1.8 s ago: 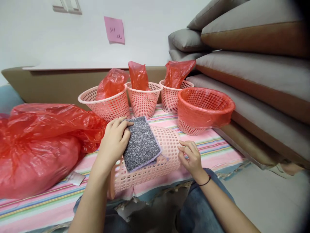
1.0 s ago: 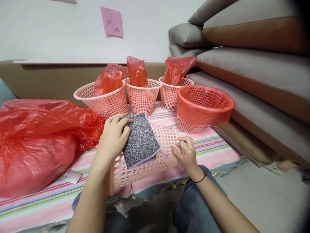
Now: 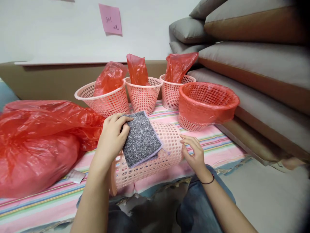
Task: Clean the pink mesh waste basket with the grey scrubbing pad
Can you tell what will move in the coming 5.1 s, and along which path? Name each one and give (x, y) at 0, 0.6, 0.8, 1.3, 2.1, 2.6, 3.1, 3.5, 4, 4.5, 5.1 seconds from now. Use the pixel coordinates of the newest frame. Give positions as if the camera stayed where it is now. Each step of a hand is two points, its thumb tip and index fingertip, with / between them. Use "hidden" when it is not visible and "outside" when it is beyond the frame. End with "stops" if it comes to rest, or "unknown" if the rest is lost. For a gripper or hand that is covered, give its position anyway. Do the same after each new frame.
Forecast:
right hand: (184, 145)/(181, 143) (183, 147)/(177, 143) (186, 145)/(178, 144) (184, 144)/(178, 145) (182, 143)/(178, 143) (181, 141)/(176, 142) (177, 137)/(177, 124) (179, 139)/(179, 127) (178, 144)/(178, 128) stops

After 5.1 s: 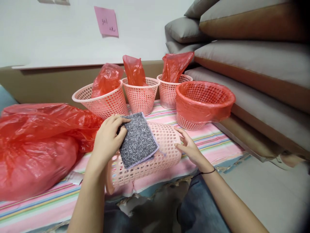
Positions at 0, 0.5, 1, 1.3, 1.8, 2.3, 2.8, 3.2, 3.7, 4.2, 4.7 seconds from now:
right hand: (174, 144)/(174, 128) (181, 146)/(176, 143) (182, 149)/(175, 144) (181, 147)/(174, 143) (179, 146)/(174, 143) (178, 144)/(173, 141) (179, 144)/(175, 139) (179, 144)/(174, 140) (178, 140)/(174, 137) stops

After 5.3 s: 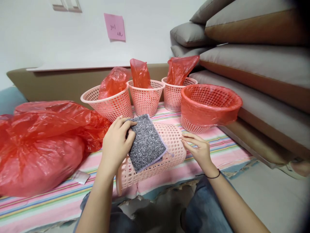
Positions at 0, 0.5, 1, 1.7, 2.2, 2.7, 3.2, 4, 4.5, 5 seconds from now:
grey scrubbing pad: (146, 142) (146, 143) (146, 143) (145, 144) (144, 144) (145, 143) (145, 145) (145, 145) (145, 145) (146, 152)
left hand: (131, 129)/(137, 126) (132, 129)/(137, 126) (132, 129)/(137, 126) (130, 130)/(136, 126) (129, 130)/(136, 126) (130, 130)/(137, 126) (130, 131)/(137, 127) (130, 131)/(137, 126) (130, 131)/(136, 127) (133, 138)/(136, 130)
right hand: (183, 141)/(180, 139) (184, 139)/(181, 138) (184, 138)/(181, 138) (186, 143)/(180, 145) (189, 142)/(182, 144) (186, 143)/(180, 145) (186, 143)/(181, 145) (185, 144)/(180, 145) (185, 144)/(180, 147) (176, 158)/(167, 151)

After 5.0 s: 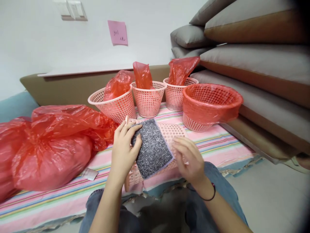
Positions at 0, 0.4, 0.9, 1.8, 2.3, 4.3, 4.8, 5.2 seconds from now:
pink mesh waste basket: (155, 153) (158, 156) (162, 165) (166, 179) (160, 190) hidden (166, 176) (169, 183)
grey scrubbing pad: (151, 148) (148, 155) (174, 158) (191, 160) (152, 194) (203, 160) (188, 161) (203, 160)
left hand: (139, 134)/(142, 127) (125, 155)/(123, 143) (135, 196)/(147, 205) outside/(155, 226) (115, 216)/(127, 190) unknown
right hand: (179, 152)/(171, 145) (138, 170)/(138, 149) (166, 157)/(167, 140) (185, 156)/(183, 141) (143, 214)/(130, 189) (199, 152)/(198, 139) (185, 157)/(181, 142) (200, 153)/(199, 140)

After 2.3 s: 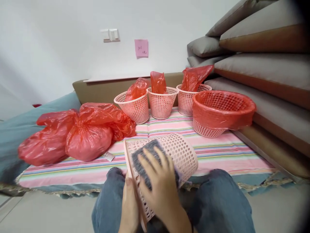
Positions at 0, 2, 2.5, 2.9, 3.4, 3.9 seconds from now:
pink mesh waste basket: (160, 170) hidden (168, 165) (168, 167) (168, 169) (166, 170)
grey scrubbing pad: (152, 163) (200, 154) (185, 151) (200, 155) (181, 163) (193, 153)
right hand: (145, 174)/(139, 156) (197, 147)/(199, 137) (183, 147)/(182, 136) (199, 148)/(199, 138) (176, 163)/(174, 149) (191, 147)/(187, 138)

